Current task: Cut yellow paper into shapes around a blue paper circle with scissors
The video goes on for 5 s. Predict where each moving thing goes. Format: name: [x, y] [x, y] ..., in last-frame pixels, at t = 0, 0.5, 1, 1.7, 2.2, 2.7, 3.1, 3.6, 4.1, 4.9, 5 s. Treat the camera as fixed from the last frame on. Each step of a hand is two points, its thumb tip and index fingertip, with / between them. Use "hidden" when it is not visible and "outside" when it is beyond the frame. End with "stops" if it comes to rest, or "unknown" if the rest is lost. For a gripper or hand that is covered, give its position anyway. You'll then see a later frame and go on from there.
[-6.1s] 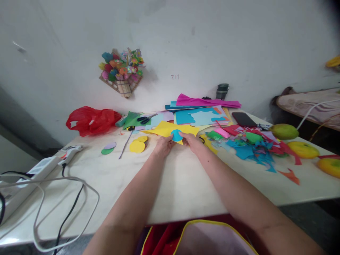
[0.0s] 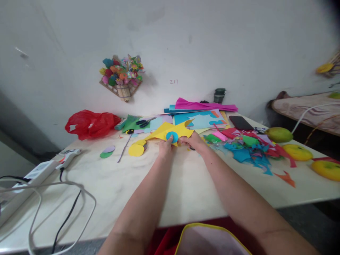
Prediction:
black-handled scissors: [197, 143] [191, 144] [197, 130] [193, 143] [186, 144] [184, 145] [181, 144] stops
right hand: [179, 139]/[182, 138] [193, 144]/[192, 143] [199, 134]/[200, 133] [187, 144]/[193, 147] [178, 143]/[183, 146] [174, 143]/[181, 146] [173, 140]/[178, 146] stops

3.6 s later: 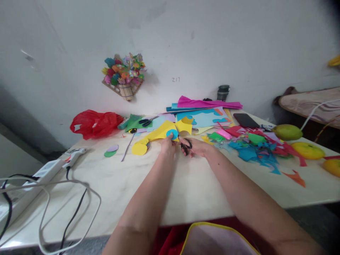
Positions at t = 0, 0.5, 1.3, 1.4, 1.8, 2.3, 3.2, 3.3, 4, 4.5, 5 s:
right hand: [175, 138]/[179, 145] [175, 140]/[180, 144] [173, 138]/[180, 145] [173, 138]/[180, 145] [174, 140]/[179, 145] [173, 140]/[179, 146] [173, 140]/[182, 146] [173, 140]/[182, 146] [173, 140]/[183, 146] [174, 142]/[185, 146] [177, 143]/[186, 146]

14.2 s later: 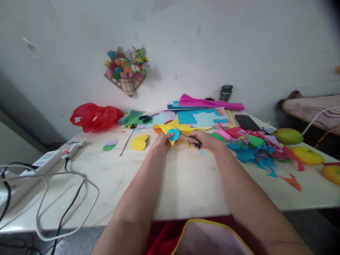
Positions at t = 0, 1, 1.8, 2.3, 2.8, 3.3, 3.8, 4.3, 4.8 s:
black-handled scissors: [191, 140] [192, 139] [192, 139] [193, 139] [193, 139] [197, 142] [196, 143] [200, 133] [197, 142]
right hand: [181, 140]/[191, 142] [183, 139]/[192, 141] [183, 141]/[192, 141] [185, 141]/[191, 142] [186, 142]/[190, 142] [190, 143]/[197, 147] [189, 145]/[195, 149] [195, 131]/[197, 136] [197, 143]/[200, 143]

